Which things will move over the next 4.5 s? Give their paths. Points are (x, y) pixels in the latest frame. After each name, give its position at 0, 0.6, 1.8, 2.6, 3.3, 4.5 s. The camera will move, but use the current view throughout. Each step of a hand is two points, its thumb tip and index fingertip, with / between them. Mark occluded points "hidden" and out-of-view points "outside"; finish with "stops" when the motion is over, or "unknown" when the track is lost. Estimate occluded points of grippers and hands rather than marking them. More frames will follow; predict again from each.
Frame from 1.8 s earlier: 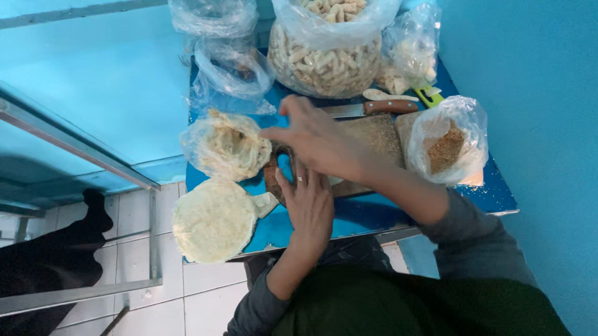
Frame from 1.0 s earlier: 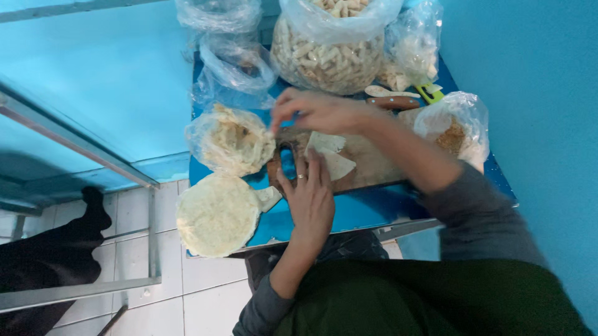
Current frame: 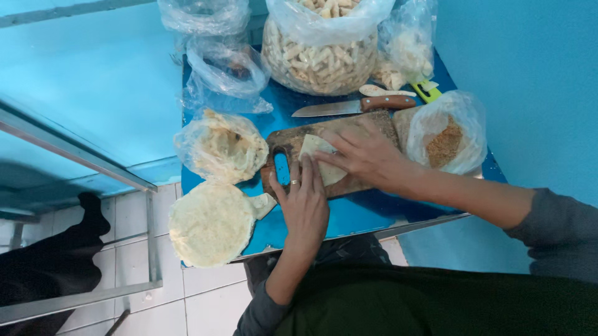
left hand: (315, 184)/(308, 156) (310, 185)/(307, 158) (308, 183)/(302, 180) (308, 183)/(303, 181) (311, 183)/(307, 181) (320, 176)/(317, 168)
right hand: (338, 166)/(316, 150) (454, 114)/(462, 74) (390, 144)/(415, 107) (348, 166)/(345, 147) (425, 143)/(450, 117) (351, 170)/(355, 139)

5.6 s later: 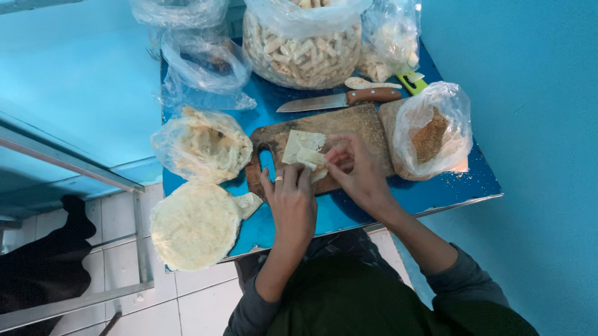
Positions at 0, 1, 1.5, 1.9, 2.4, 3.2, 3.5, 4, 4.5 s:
pale triangular pastry wrapper: (314, 162) (311, 162) (309, 166) (312, 163) (306, 161) (308, 156) (304, 156) (307, 160) (301, 164)
left hand: (305, 184)/(306, 170) (302, 168)/(300, 163) (302, 176)/(299, 168) (301, 164)/(296, 161) (303, 169)/(299, 163) (298, 163)/(301, 154) (287, 168)/(296, 151) (298, 169)/(293, 165) (296, 179)/(294, 167)
right hand: (328, 165)/(333, 138) (312, 163)/(309, 142) (321, 173)/(316, 154) (313, 158)/(310, 141) (314, 159)/(309, 144) (311, 151)/(313, 142) (315, 159)/(312, 142) (317, 164)/(319, 150) (318, 171)/(315, 153)

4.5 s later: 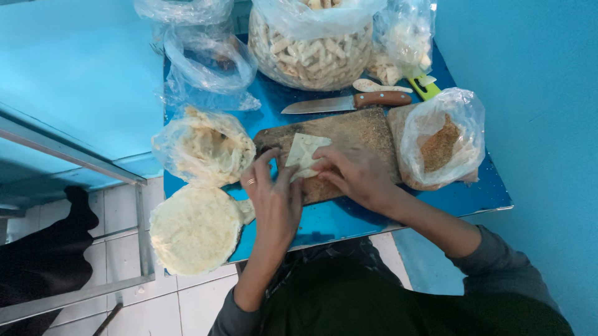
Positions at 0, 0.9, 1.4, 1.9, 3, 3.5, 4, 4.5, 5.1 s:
pale triangular pastry wrapper: (305, 168) (308, 170) stops
left hand: (299, 184)/(297, 172) (287, 186)/(285, 178) (295, 188)/(293, 177) (293, 189)/(288, 183) (312, 190)/(311, 174) (314, 196)/(312, 172) (307, 185)/(311, 171) (305, 185)/(305, 175) (305, 176)/(303, 169)
right hand: (322, 177)/(319, 158) (326, 182)/(322, 173) (329, 182)/(320, 174) (326, 183)/(319, 175) (328, 177)/(330, 164) (335, 176)/(336, 163) (323, 175)/(325, 167) (323, 187)/(321, 176) (316, 169)/(319, 161)

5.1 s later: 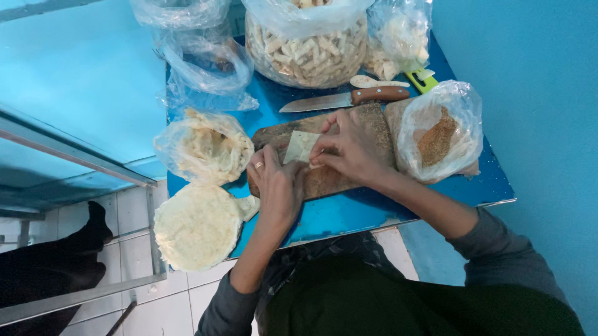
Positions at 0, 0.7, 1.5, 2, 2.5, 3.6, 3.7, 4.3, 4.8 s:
pale triangular pastry wrapper: (311, 165) (308, 156) (307, 160) (309, 162) (315, 164) (322, 191) (321, 192) (315, 188) (314, 186)
left hand: (304, 173)/(302, 166) (303, 167)/(302, 159) (296, 164)/(295, 159) (305, 172)/(302, 167) (304, 175)/(300, 170) (305, 203)/(306, 191) (306, 205)/(306, 192) (305, 205)/(308, 194) (309, 202)/(307, 193)
right hand: (316, 166)/(318, 158) (310, 161)/(311, 145) (320, 163)/(316, 158) (320, 172)/(319, 164) (318, 173)/(319, 157) (340, 200)/(339, 185) (334, 199)/(334, 187) (316, 179)/(320, 154) (327, 198)/(325, 185)

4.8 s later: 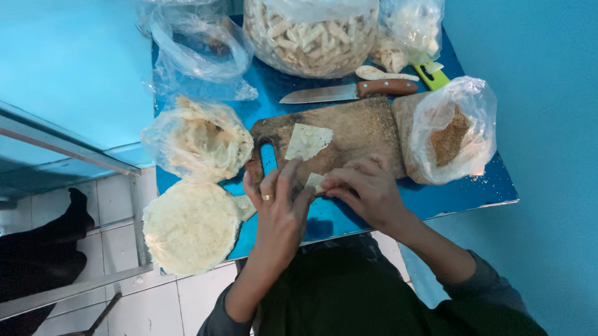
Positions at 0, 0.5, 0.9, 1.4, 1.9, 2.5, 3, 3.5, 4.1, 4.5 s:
pale triangular pastry wrapper: (316, 183) (315, 178) (310, 176) (307, 169) (317, 196) (323, 224) (325, 226) (316, 217) (296, 204) (303, 205)
left hand: (311, 200)/(308, 189) (309, 186)/(300, 179) (299, 176)/(300, 165) (282, 193)/(275, 175) (319, 208)/(320, 192) (312, 231)/(310, 219) (321, 234)/(316, 225) (306, 224)/(309, 218) (290, 208)/(285, 187) (299, 211)/(290, 199)
right hand: (329, 195)/(327, 182) (322, 177)/(319, 168) (320, 174)/(318, 167) (319, 172)/(312, 157) (323, 207)/(339, 162) (335, 214)/(325, 180) (332, 229)/(346, 193) (328, 217)/(340, 185) (325, 223)/(334, 181) (319, 216)/(337, 183)

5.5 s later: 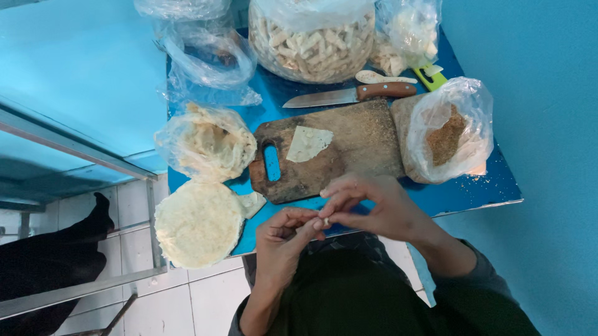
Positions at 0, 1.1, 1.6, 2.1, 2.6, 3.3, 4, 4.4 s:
pale triangular pastry wrapper: (308, 143) (308, 143) (298, 137) (308, 164) stops
left hand: (316, 222)/(316, 215) (287, 189)/(284, 178) (283, 168)/(281, 161) (287, 181)/(280, 175) (287, 180)/(284, 177) (290, 177)/(286, 175) stops
right hand: (335, 220)/(328, 192) (360, 15)/outside (309, 148)/(294, 125) (420, 130)/(431, 105) (426, 164)/(430, 141) (352, 145)/(365, 119) (321, 175)/(309, 154) (330, 155)/(328, 133)

